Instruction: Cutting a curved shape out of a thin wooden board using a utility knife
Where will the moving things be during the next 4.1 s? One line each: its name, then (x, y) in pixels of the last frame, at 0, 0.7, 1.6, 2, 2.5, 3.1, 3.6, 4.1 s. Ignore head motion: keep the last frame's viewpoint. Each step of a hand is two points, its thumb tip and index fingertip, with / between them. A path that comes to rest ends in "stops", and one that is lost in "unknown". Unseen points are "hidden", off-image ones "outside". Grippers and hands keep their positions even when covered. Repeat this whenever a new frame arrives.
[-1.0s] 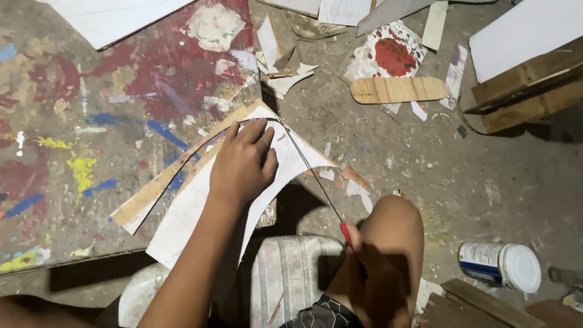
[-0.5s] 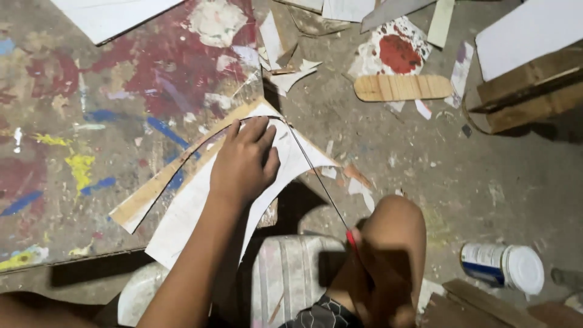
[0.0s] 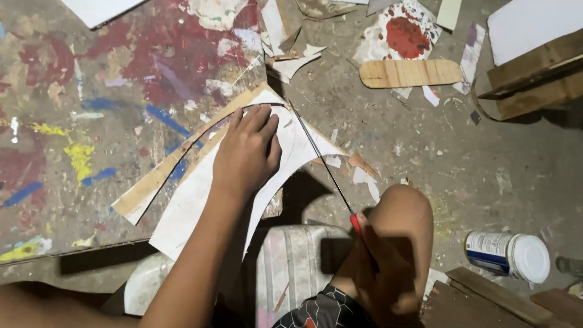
red-handled saw with thin blade: (349, 209) (346, 207) (349, 204) (351, 204) (354, 205) (353, 203) (356, 201) (373, 193)
right hand: (358, 241)/(358, 221) (354, 240)/(355, 217) (359, 239)/(361, 213) (362, 243)/(361, 215) (362, 240)/(363, 217) (359, 240)/(364, 211) (364, 242)/(361, 215) (396, 232)/(386, 202)

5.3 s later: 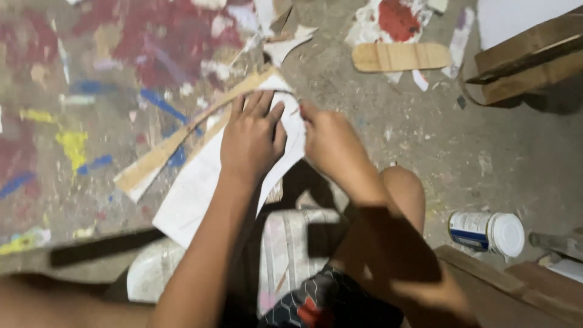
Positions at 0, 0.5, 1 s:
red-handled saw with thin blade: (302, 110) (317, 118) (352, 141)
right hand: (308, 126)/(303, 111) (318, 137)/(311, 121) (374, 174)/(352, 145)

